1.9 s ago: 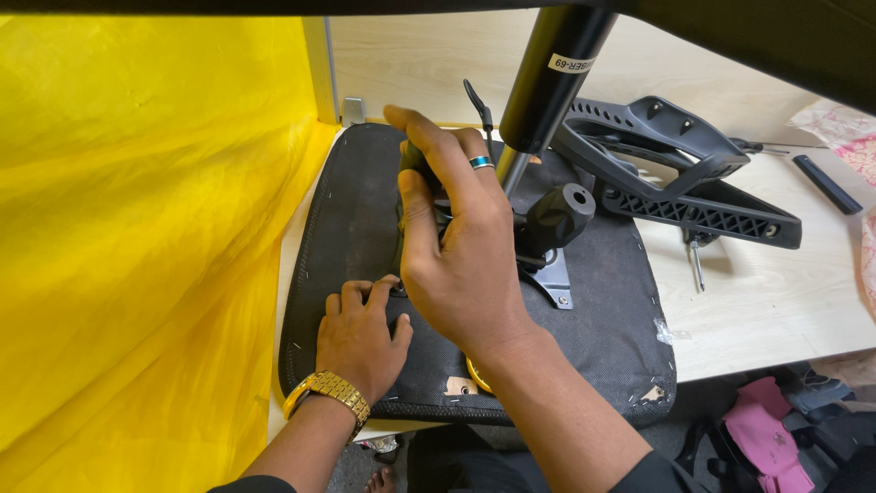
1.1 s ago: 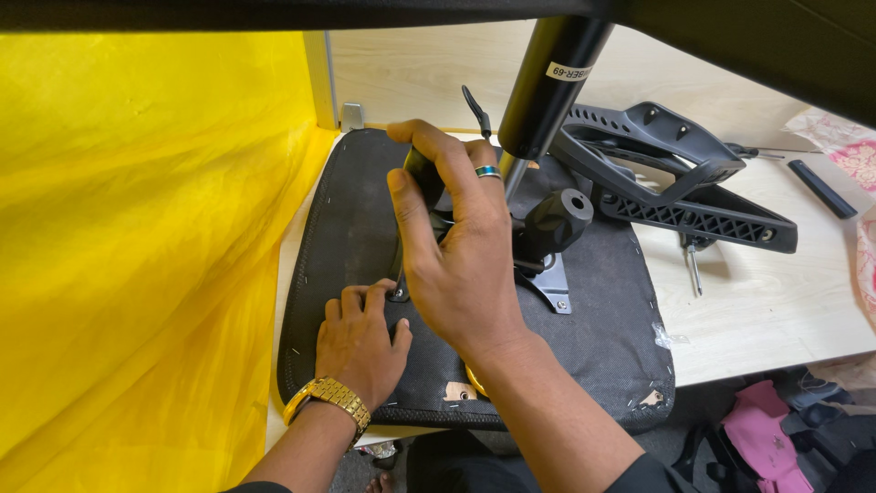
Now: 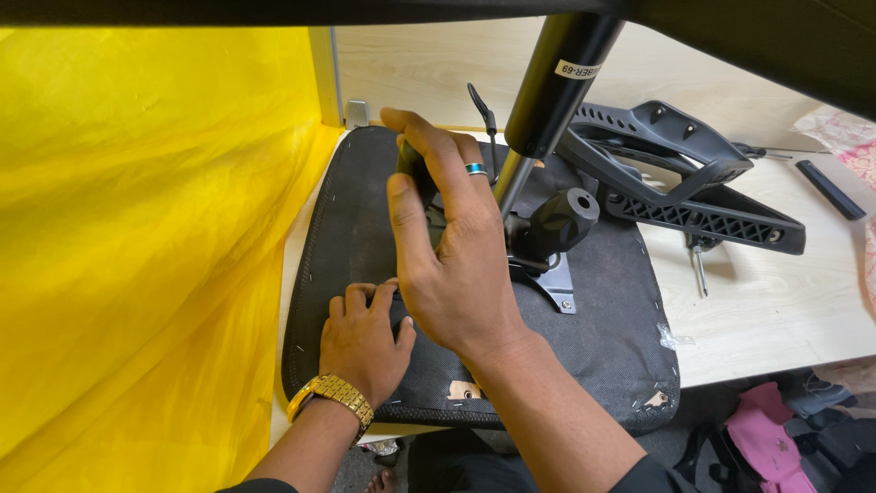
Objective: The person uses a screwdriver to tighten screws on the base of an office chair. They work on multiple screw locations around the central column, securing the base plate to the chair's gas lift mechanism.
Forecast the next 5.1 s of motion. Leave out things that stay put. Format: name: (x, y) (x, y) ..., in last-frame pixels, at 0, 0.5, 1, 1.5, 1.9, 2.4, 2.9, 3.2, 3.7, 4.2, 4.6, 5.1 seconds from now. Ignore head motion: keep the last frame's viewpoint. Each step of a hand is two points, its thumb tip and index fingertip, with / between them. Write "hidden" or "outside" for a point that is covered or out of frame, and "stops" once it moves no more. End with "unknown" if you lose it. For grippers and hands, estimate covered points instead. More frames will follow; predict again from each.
right hand: (401, 190)/(393, 126) (417, 173)/(412, 118) (402, 179)/(403, 121) (408, 174)/(407, 122) (385, 187)/(384, 129) (394, 179)/(396, 127) (389, 185)/(386, 140) (401, 178)/(389, 124) (413, 180)/(394, 121) (393, 190)/(381, 123) (391, 197)/(387, 147) (420, 187)/(408, 115)

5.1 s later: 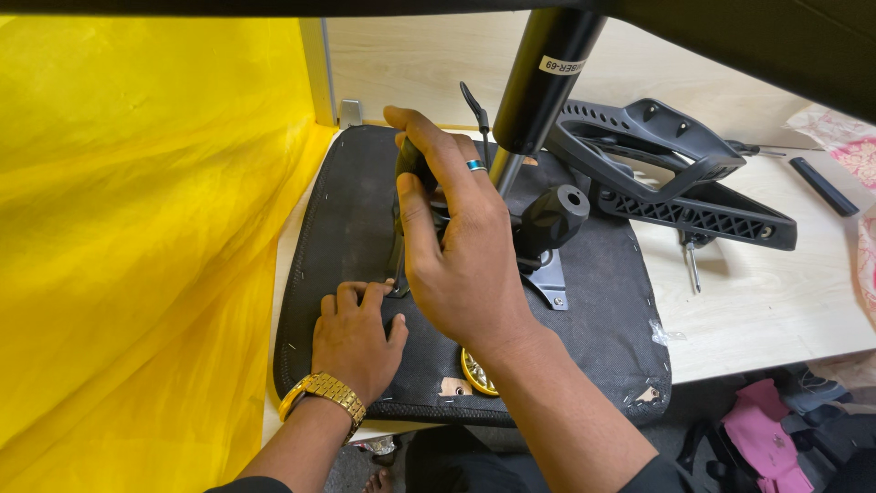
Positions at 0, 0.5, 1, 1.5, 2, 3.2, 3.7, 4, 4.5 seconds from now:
black-handled screwdriver: (413, 166) (418, 161) (423, 156) (426, 160) (413, 168) (423, 161) (403, 169) (419, 160) (436, 177)
right hand: (405, 183)/(390, 112) (410, 177)/(401, 104) (423, 171)/(412, 103) (419, 175)/(411, 108) (390, 175)/(385, 130) (413, 172)/(401, 113) (387, 185)/(377, 117) (415, 177)/(406, 115) (414, 195)/(429, 141)

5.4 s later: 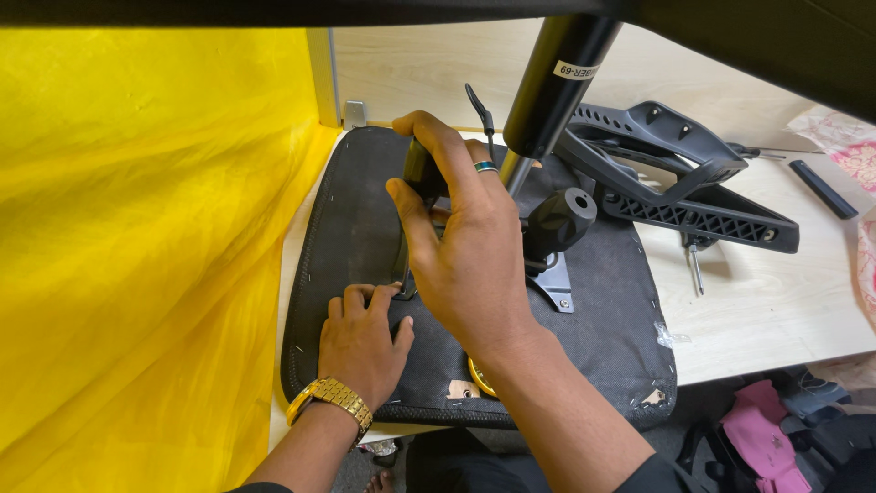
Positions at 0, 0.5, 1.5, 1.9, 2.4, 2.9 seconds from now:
black-handled screwdriver: (423, 177) (416, 162) (441, 159) (434, 171) (448, 167) (428, 165)
right hand: (397, 188)/(403, 123) (398, 175)/(391, 119) (428, 167)/(422, 115) (411, 182)/(416, 123) (436, 180)/(436, 112) (415, 181)/(406, 112)

